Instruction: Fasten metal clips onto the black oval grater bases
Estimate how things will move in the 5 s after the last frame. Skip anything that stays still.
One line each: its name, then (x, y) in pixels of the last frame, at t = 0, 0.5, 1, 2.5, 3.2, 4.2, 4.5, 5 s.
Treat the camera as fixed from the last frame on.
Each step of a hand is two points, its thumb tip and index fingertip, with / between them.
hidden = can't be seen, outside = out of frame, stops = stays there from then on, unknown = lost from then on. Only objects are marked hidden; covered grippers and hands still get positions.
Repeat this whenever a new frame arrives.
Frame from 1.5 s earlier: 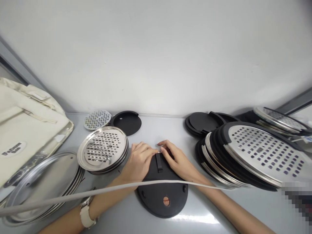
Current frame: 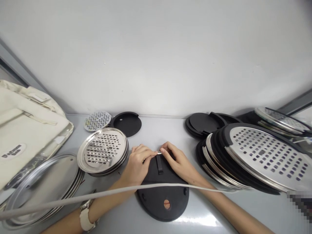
right hand: (162, 150)/(161, 155) (162, 150)/(161, 155) (163, 151)/(161, 154) (163, 152)/(162, 156) (162, 152)/(165, 158) (165, 150)/(168, 159) stops

